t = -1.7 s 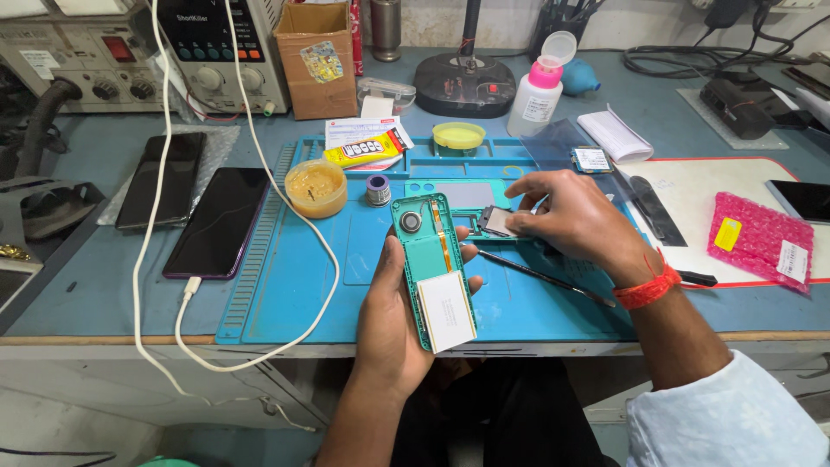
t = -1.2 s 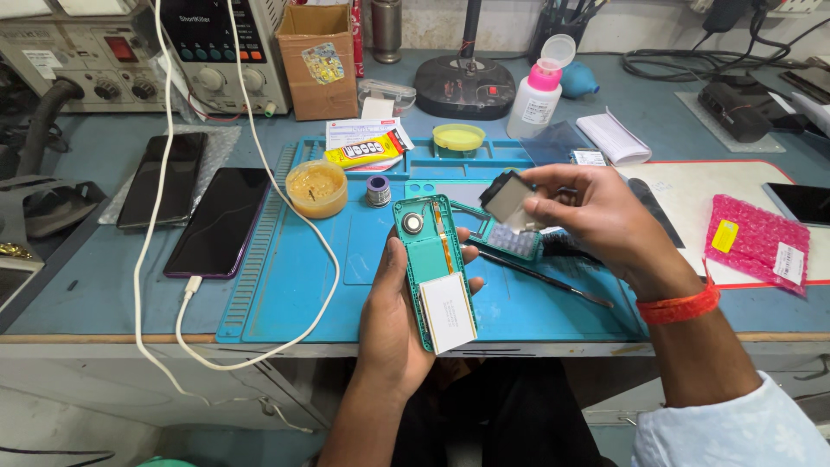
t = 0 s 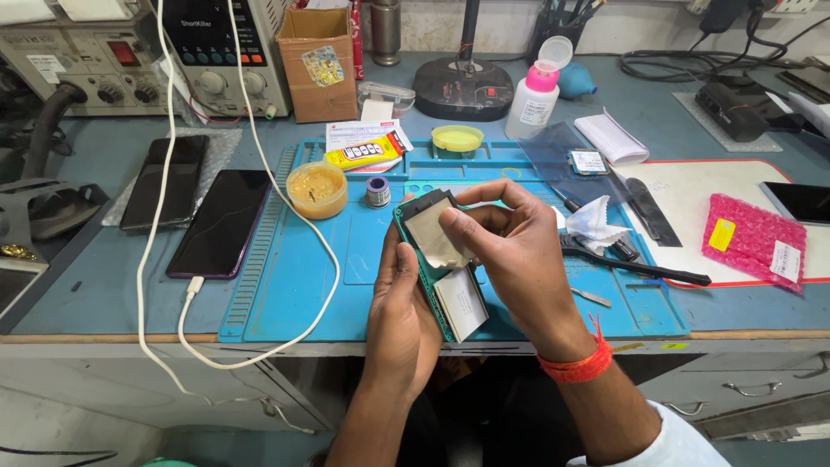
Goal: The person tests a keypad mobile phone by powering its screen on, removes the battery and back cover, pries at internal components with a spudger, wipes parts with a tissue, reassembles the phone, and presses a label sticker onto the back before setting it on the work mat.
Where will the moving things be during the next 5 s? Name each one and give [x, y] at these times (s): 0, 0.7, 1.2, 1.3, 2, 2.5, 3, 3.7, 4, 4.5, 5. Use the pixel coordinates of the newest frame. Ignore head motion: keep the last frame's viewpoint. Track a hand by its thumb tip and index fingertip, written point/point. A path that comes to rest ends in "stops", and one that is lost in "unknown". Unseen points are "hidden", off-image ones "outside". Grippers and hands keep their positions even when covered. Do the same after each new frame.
teal keypad phone body with attached screen: [440, 269] [441, 266] [448, 274] [454, 274] [462, 277] [467, 278] [469, 272] [467, 272] [462, 273] [454, 270] [454, 272]
black-framed silver screen backing plate: [436, 231] [430, 232] [442, 242] [449, 244] [459, 246] [465, 244] [466, 238] [464, 238] [458, 238] [443, 236] [443, 237]
left hand: [402, 245]/[415, 207] [409, 243]/[422, 213] [421, 239]/[440, 221] [428, 237]/[448, 222] [445, 236]/[464, 220] [459, 242]/[467, 229] [462, 240]/[467, 224] [464, 264]/[458, 216] [456, 265]/[452, 217] [445, 261]/[432, 209] [440, 260]/[427, 208]
right hand: [446, 214]/[451, 202] [435, 220]/[447, 212] [452, 229]/[455, 208] [461, 228]/[456, 222] [473, 228]/[458, 223] [470, 237]/[458, 223] [475, 230]/[462, 220] [478, 263]/[464, 246] [476, 268]/[465, 230] [491, 361]/[465, 275] [497, 296]/[478, 274]

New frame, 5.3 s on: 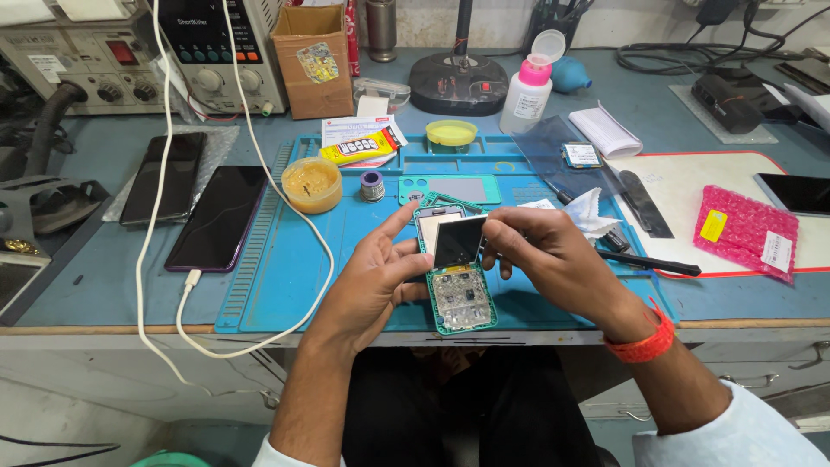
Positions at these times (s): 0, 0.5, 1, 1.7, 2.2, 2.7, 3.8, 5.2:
teal keypad phone body with attached screen: [454, 267] [458, 268] [449, 257] [450, 256] [461, 245] [463, 250] [479, 249] [474, 255]
black-framed silver screen backing plate: [434, 228] hidden hidden hidden [455, 192] [459, 216] [477, 221] [473, 224]
black spudger with metal tips: hidden hidden [536, 270] [522, 272] [618, 174] [599, 199] [580, 203] [550, 196]
left hand: [431, 257]/[416, 202] [430, 262]/[421, 196] [419, 251]/[433, 233] [423, 256]/[441, 225] [436, 245]/[466, 223] [440, 267]/[471, 232] [477, 293]/[490, 267] [473, 290]/[468, 212]
right hand: [487, 230]/[479, 251] [483, 223]/[478, 239] [524, 213]/[520, 201] [535, 287]/[547, 280] [587, 189]/[589, 180] [565, 212]/[568, 202] [565, 214]/[562, 204] [531, 212]/[531, 203]

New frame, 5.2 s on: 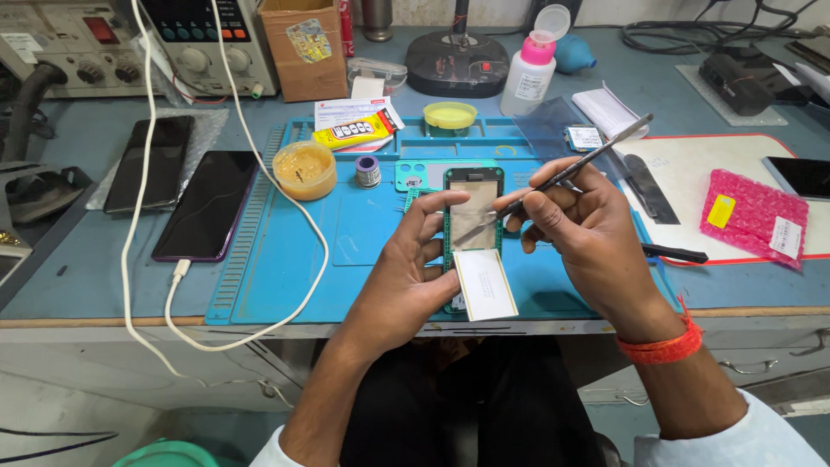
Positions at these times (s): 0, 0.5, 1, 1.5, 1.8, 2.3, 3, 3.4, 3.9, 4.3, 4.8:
black spudger with metal tips: [554, 179] [536, 175] [589, 123] [541, 159] [519, 170] [521, 157] [513, 196] [511, 198] [536, 185] [561, 220] [562, 235]
left hand: [473, 277]/[468, 196] [469, 274]/[469, 197] [470, 258]/[470, 201] [457, 243]/[453, 178] [455, 238]/[446, 169] [459, 230]/[464, 198] [464, 257]/[459, 195] [465, 261]/[459, 195] [465, 257]/[455, 189] [472, 268]/[458, 197] [476, 268]/[457, 196]
right hand: [534, 196]/[534, 187] [518, 198]/[515, 188] [577, 133]/[567, 119] [529, 190]/[510, 182] [507, 196]/[493, 218] [509, 194]/[499, 214] [498, 251]/[496, 250] [487, 263]/[501, 261] [513, 242]/[509, 218] [560, 227]/[562, 205] [593, 195]/[610, 171]

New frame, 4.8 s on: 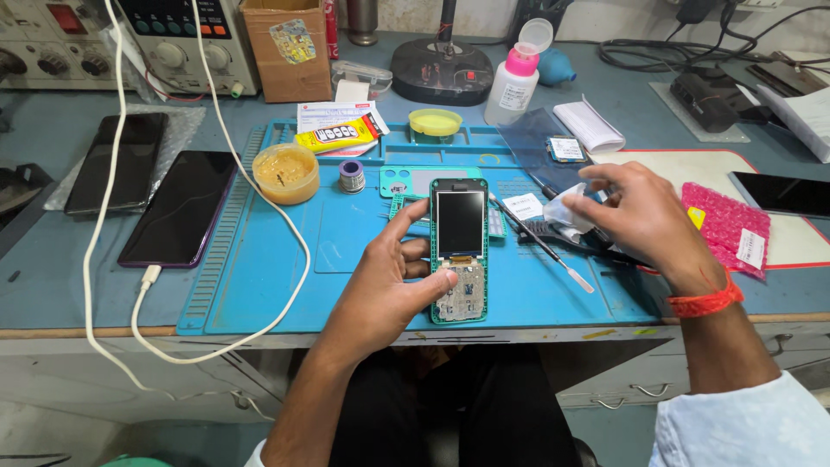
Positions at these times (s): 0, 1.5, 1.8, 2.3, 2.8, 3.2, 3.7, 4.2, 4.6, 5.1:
crumpled white tissue: [572, 208] [485, 235] [469, 232] [465, 217] [465, 222] [457, 199] [451, 191] [448, 190] [444, 229] [448, 227]
right hand: [571, 205]/[587, 182] [476, 240]/[480, 219] [475, 248]/[472, 231] [469, 230]/[466, 215] [472, 235]/[470, 219] [470, 206]/[467, 191] [465, 204]/[460, 189] [463, 207]/[460, 193] [457, 252]/[448, 232] [454, 256]/[446, 238]

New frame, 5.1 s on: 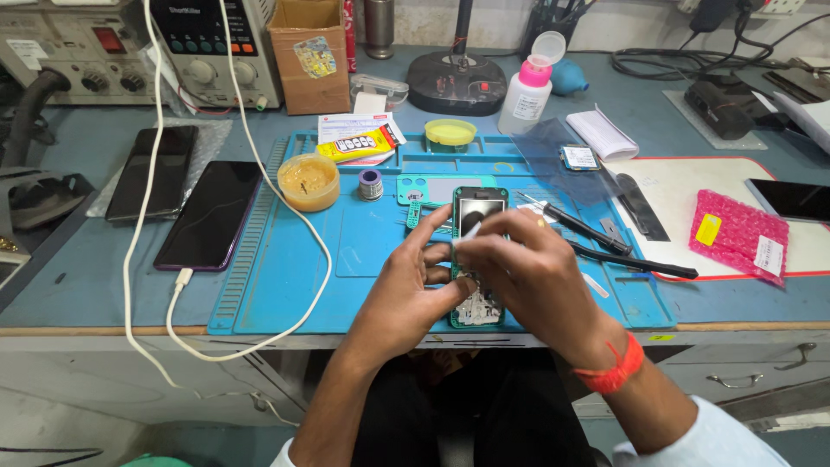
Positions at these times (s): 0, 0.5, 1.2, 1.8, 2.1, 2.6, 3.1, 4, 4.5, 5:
teal keypad phone body with attached screen: [479, 258] [480, 258] [480, 258] [431, 217] [433, 218] [417, 207] [356, 217] [347, 221] [392, 219] [404, 223]
teal phone front cover with keypad: [429, 215] [429, 215] [429, 215] [429, 215] [429, 215] [429, 215] [468, 217] [491, 259] [502, 197] [473, 195]
crumpled white tissue: [467, 235] [478, 236] [506, 251] [574, 204] [579, 199] stops
left hand: [477, 286]/[454, 204] [475, 286]/[452, 207] [476, 285]/[455, 205] [440, 244]/[391, 183] [440, 245]/[390, 184] [431, 241]/[396, 191] [374, 224]/[345, 181] [315, 219]/[326, 178] [364, 206]/[371, 172] [386, 214]/[376, 176]
right hand: [470, 263]/[462, 246] [479, 262]/[475, 241] [515, 283]/[505, 264] [612, 194]/[611, 175] [493, 264]/[485, 234] [487, 220]/[484, 198] [492, 228]/[477, 204] [510, 242]/[498, 232] [525, 197]/[476, 203] [492, 214]/[462, 187]

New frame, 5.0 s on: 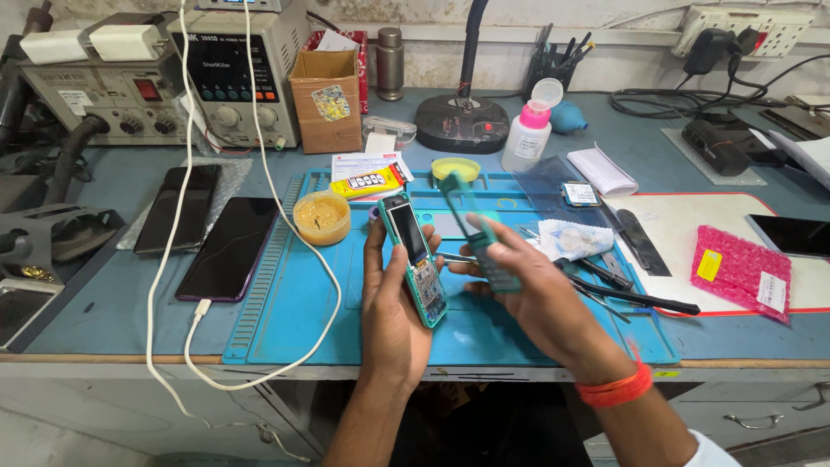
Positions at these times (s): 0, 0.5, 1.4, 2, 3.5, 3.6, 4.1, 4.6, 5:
teal keypad phone body with attached screen: [412, 258] [424, 247] [491, 271] [493, 283] [445, 285] [444, 287] [440, 286] [468, 310] [491, 324]
teal phone front cover with keypad: [479, 232] [427, 240] [494, 262] [495, 277] [447, 277] [446, 279] [443, 279] [469, 305] [492, 319]
left hand: [396, 250]/[387, 213] [423, 254]/[392, 210] [475, 281]/[478, 253] [478, 288]/[482, 267] [463, 285]/[463, 261] [462, 289]/[462, 269] [448, 286]/[448, 270] [440, 313]/[443, 295] [476, 331]/[472, 314]
right hand: [497, 250]/[468, 223] [430, 293]/[427, 234] [511, 277]/[505, 249] [509, 291]/[504, 266] [475, 308]/[472, 278] [470, 312]/[468, 277] [463, 311]/[462, 281] [502, 329]/[497, 300] [503, 338]/[494, 312]

